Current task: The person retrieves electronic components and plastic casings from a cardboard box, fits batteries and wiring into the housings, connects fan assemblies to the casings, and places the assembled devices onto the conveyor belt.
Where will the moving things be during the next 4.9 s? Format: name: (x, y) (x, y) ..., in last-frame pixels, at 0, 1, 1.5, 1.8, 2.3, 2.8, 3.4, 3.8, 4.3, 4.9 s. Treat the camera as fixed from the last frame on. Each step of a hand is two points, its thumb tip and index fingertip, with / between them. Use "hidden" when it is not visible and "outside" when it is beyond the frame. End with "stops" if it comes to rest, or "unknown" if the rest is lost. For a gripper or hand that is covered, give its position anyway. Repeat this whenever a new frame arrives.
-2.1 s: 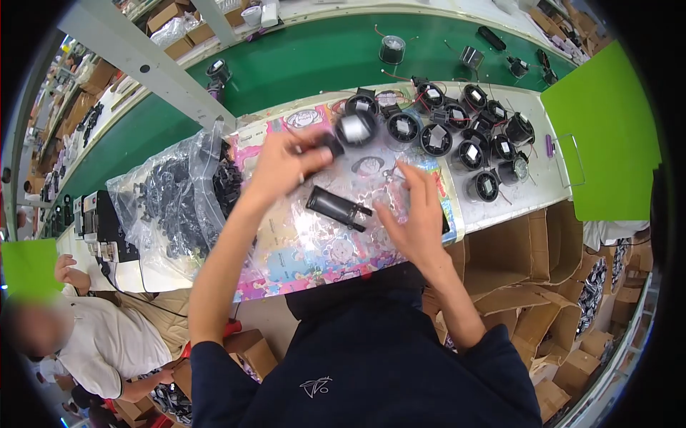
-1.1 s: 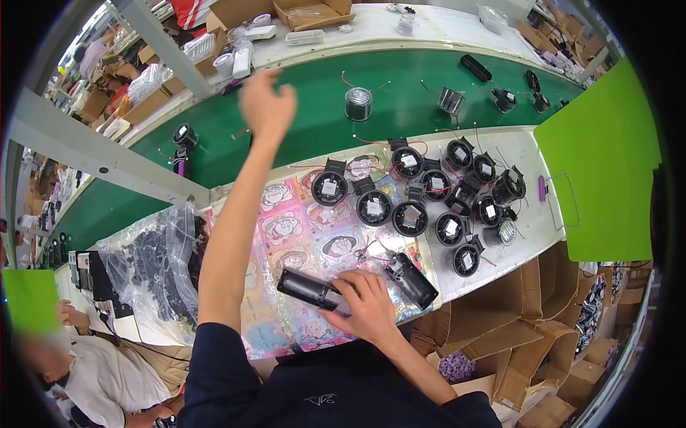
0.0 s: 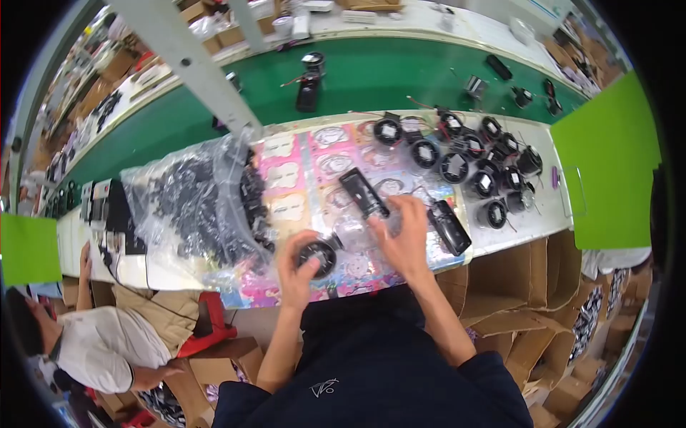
round black fan head with wires: (317, 259) (311, 259) (318, 274) (324, 281) (307, 229) stops
black plastic handle casing: (363, 194) (360, 191) (360, 191) (360, 191) (360, 191) (373, 198) (390, 255) stops
small black plastic hinge clip: hidden (313, 204) (324, 248) (336, 259) (324, 209) stops
left hand: (318, 260)/(313, 235) (309, 262)/(300, 237) (317, 258)/(315, 245) (330, 265)/(328, 261) (312, 204)/(309, 203) (361, 207)/(383, 187) (390, 274)/(398, 241) stops
right hand: (370, 222)/(389, 200) (311, 219)/(324, 207) (325, 257)/(341, 249) (340, 267)/(341, 253) (418, 202)/(413, 196) (421, 196)/(423, 191) (412, 266)/(411, 258) (407, 264)/(406, 255) (408, 257)/(412, 254) (408, 261)/(411, 258)

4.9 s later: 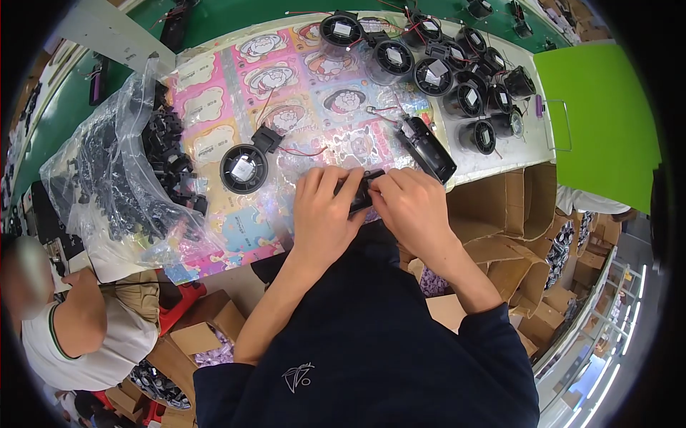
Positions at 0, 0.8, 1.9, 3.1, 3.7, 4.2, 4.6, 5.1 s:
round black fan head with wires: (243, 168) (243, 168) (351, 169) (334, 184) outside outside outside outside
black plastic handle casing: (360, 192) (345, 197) (255, 196) (275, 198) outside outside outside outside
small black plastic hinge clip: (266, 139) (266, 139) (310, 176) (299, 186) hidden hidden hidden hidden
left hand: (358, 209)/(361, 171) (348, 216)/(341, 184) (260, 222)/(254, 170) (287, 204)/(280, 174) outside outside outside outside
right hand: (379, 196)/(384, 193) (350, 200)/(366, 188) (347, 192)/(332, 146) (349, 197)/(302, 168) (335, 154)/(342, 126) (335, 149)/(340, 128) stops

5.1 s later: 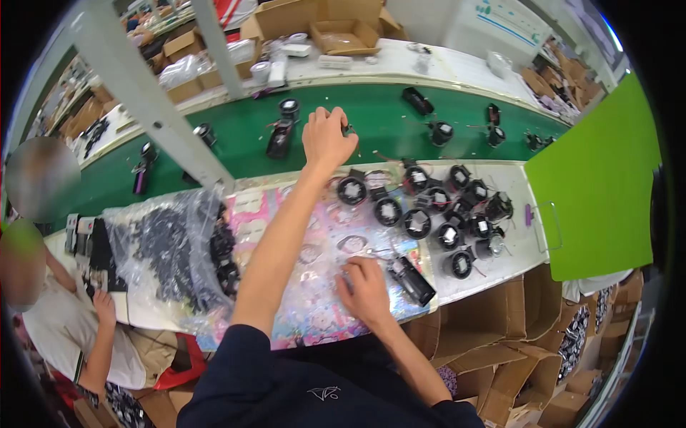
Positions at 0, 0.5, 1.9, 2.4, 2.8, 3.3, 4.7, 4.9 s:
round black fan head with wires: (343, 131) (276, 307) (285, 299) (305, 287) (305, 293) (304, 313) (274, 270) (274, 270)
black plastic handle casing: (412, 280) (412, 280) (412, 280) (412, 280) (412, 280) (412, 280) (340, 283) (340, 285)
small black plastic hinge clip: hidden hidden (314, 234) (320, 267) (318, 273) (319, 297) (292, 253) (292, 253)
left hand: (349, 135)/(341, 124) (283, 307)/(278, 302) (289, 299)/(283, 283) (311, 288)/(303, 266) (313, 288)/(301, 272) (311, 303)/(314, 293) (354, 297)/(341, 268) (352, 296)/(338, 263)
right hand: (341, 279)/(347, 268) (271, 261)/(268, 251) (304, 243)/(304, 230) (318, 274)/(320, 260) (313, 281)/(316, 271) (317, 307)/(317, 291) (389, 270)/(392, 262) (390, 277)/(392, 273)

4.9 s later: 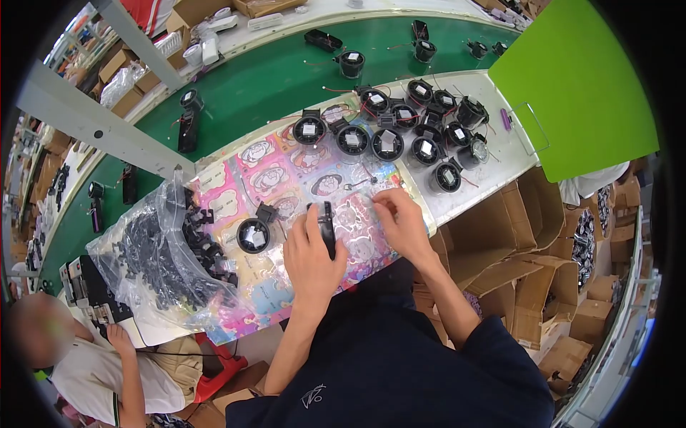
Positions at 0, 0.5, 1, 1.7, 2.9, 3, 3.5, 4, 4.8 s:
round black fan head with wires: (253, 235) (253, 235) (253, 235) (253, 235) (253, 235) (253, 235) (307, 239) (323, 254) (271, 134)
black plastic handle casing: (325, 230) (323, 231) (323, 231) (326, 241) (316, 272) (286, 290) (245, 283) (288, 270) (254, 173)
small black plastic hinge clip: (267, 213) (267, 213) (267, 213) (267, 213) (267, 213) (267, 213) (294, 240) (307, 258) hidden
left hand: (341, 239)/(314, 207) (343, 256)/(338, 250) (339, 256)/(338, 253) (339, 250)/(309, 225) (322, 285)/(300, 244) (298, 303)/(275, 259) (259, 297)/(235, 254) (289, 289)/(287, 245) (263, 166)/(258, 152)
right hand: (375, 208)/(376, 203) (352, 251)/(346, 239) (345, 247)/(340, 243) (332, 224)/(333, 219) (308, 204)/(308, 184) (268, 229)/(271, 192) (317, 258)/(295, 252) (340, 269)/(300, 254) (344, 213)/(346, 191)

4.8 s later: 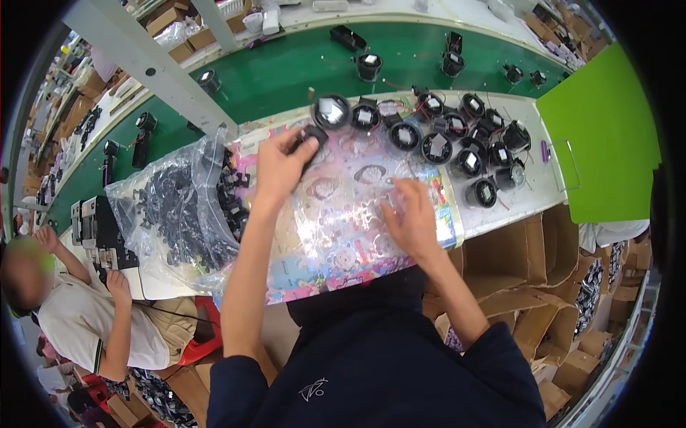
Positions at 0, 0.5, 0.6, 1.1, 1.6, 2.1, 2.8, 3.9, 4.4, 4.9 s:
round black fan head with wires: (330, 111) (283, 57) (233, 73) stops
black plastic handle casing: (307, 146) (271, 83) (266, 84) (229, 99) stops
round black fan head with wires: (369, 66) (369, 66) (369, 66) (353, 55) (307, 243) (302, 250) (318, 248) (354, 226) (386, 205) (391, 201)
black plastic handle casing: (347, 39) (347, 39) (347, 39) (347, 39) (347, 39) (347, 39) (347, 39) (347, 39) (347, 39) (330, 45)
small black plastic hinge clip: hidden hidden hidden hidden hidden (280, 173) (319, 223) (361, 196) (376, 196) (381, 193)
left hand: (315, 141)/(311, 127) (276, 78)/(260, 77) (275, 73)/(257, 65) (364, 66)/(355, 52) (324, 250)/(322, 242) (317, 250)/(296, 223) (331, 253)/(328, 240) (330, 203)/(346, 192) (303, 65)/(316, 39) (325, 67)/(322, 47)
right hand: (384, 205)/(391, 183) (390, 203)/(393, 192) (390, 203)/(392, 192) (393, 202)/(394, 195) (284, 179)/(283, 165) (283, 181)/(275, 159) (323, 226)/(316, 216) (341, 242)/(357, 206) (365, 214)/(382, 177) (367, 213)/(388, 175)

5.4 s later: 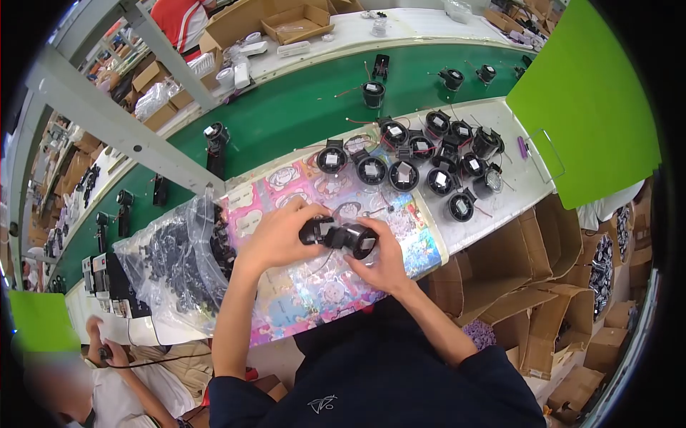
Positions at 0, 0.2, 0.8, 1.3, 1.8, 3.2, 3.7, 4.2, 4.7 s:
round black fan head with wires: (361, 242) (357, 255) (361, 254) (359, 250) (276, 132) (254, 108) stops
black plastic handle casing: (317, 231) (314, 255) (319, 259) (317, 257) (260, 165) (248, 138) stops
round black fan head with wires: (373, 94) (373, 94) (373, 94) (373, 94) (373, 94) (297, 123) (284, 307) (284, 303) (281, 293)
small black plastic hinge clip: (337, 236) (335, 253) (337, 256) (336, 254) hidden hidden hidden hidden hidden
small black plastic hinge clip: hidden hidden hidden hidden hidden hidden hidden (237, 263) (287, 264)
left hand: (317, 250)/(322, 216) (317, 272)/(320, 239) (329, 270)/(326, 245) (327, 260)/(324, 241) (265, 159)/(255, 153) (313, 127)/(306, 118) (299, 304)/(297, 299) (298, 299)/(295, 293) (300, 290)/(278, 271)
right hand: (349, 256)/(361, 221) (350, 269)/(354, 235) (365, 271)/(350, 237) (369, 266)/(349, 235) (365, 236)/(371, 212) (381, 225)/(387, 209) (258, 246)/(251, 234) (240, 269)/(238, 257) (294, 262)/(283, 254)

